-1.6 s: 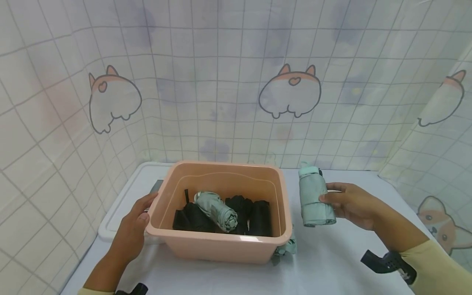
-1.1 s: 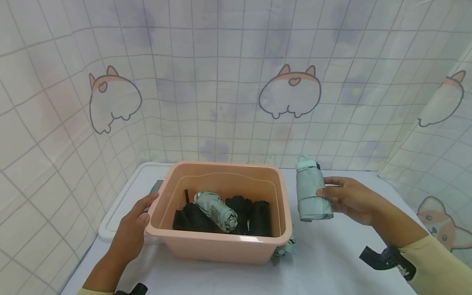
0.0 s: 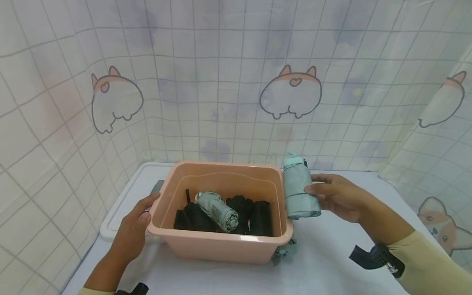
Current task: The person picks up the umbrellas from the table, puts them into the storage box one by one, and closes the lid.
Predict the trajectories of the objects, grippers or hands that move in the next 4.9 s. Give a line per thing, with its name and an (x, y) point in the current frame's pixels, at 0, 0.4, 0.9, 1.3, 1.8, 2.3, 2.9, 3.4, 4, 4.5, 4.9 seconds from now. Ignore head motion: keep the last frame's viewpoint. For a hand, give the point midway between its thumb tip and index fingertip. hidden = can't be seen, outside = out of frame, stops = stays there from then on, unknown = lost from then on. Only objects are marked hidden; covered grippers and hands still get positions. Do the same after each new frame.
mint green folded umbrella: (299, 188) (293, 189) (287, 192) (254, 217) stops
mint green folded umbrella with black band: (287, 246) (287, 246) (287, 246) (287, 246) (287, 246) (287, 246) (287, 246) (289, 243) (296, 235) (298, 233) (301, 224)
right hand: (300, 181) (294, 183) (289, 184) (290, 186) (292, 197) (289, 210) (282, 214) (283, 218) (290, 221) (291, 225) (295, 217)

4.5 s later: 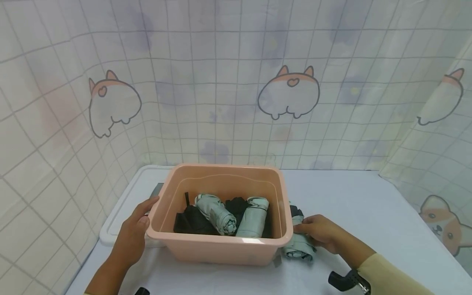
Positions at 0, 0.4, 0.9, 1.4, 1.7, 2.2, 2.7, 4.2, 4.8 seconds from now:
mint green folded umbrella with black band: (299, 234) (301, 225) (307, 212) (311, 206) (312, 201) (310, 196) (303, 194) (246, 214) (246, 214)
right hand: (291, 226) (295, 217) (303, 204) (310, 197) (308, 193) (305, 187) (298, 185) (277, 183) (289, 185)

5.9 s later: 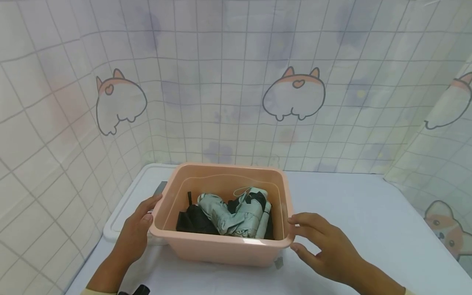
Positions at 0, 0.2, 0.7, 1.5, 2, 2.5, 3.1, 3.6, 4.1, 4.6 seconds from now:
left hand: (159, 199) (159, 199) (157, 198) (151, 189) (151, 195) (153, 197) (156, 197) (159, 199) stops

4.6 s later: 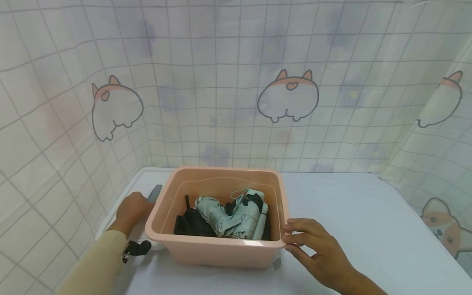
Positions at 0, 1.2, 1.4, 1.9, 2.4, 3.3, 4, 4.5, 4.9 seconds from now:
white box lid with gray handle: (145, 204) (142, 196) (141, 193) (138, 189) (135, 184) (128, 175) (123, 166) (121, 161) (120, 160)
left hand: (155, 205) (148, 199) (147, 197) (145, 192) (141, 188) (135, 180) (129, 171) (128, 164) (127, 163)

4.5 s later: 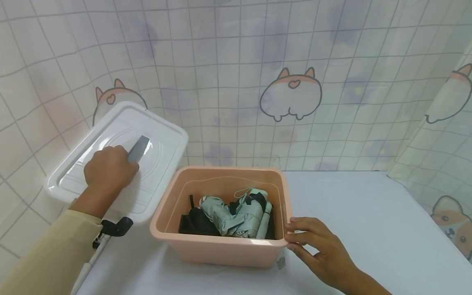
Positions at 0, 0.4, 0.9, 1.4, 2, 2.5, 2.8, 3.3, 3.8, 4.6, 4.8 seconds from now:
white box lid with gray handle: (125, 162) (124, 161) (126, 163) (130, 167) (141, 170) (149, 174) (154, 177) (160, 176) (169, 176) (184, 179) (187, 180)
left hand: (133, 165) (132, 164) (133, 164) (137, 166) (146, 170) (153, 176) (157, 177) (164, 176) (170, 173) (182, 175) (184, 175)

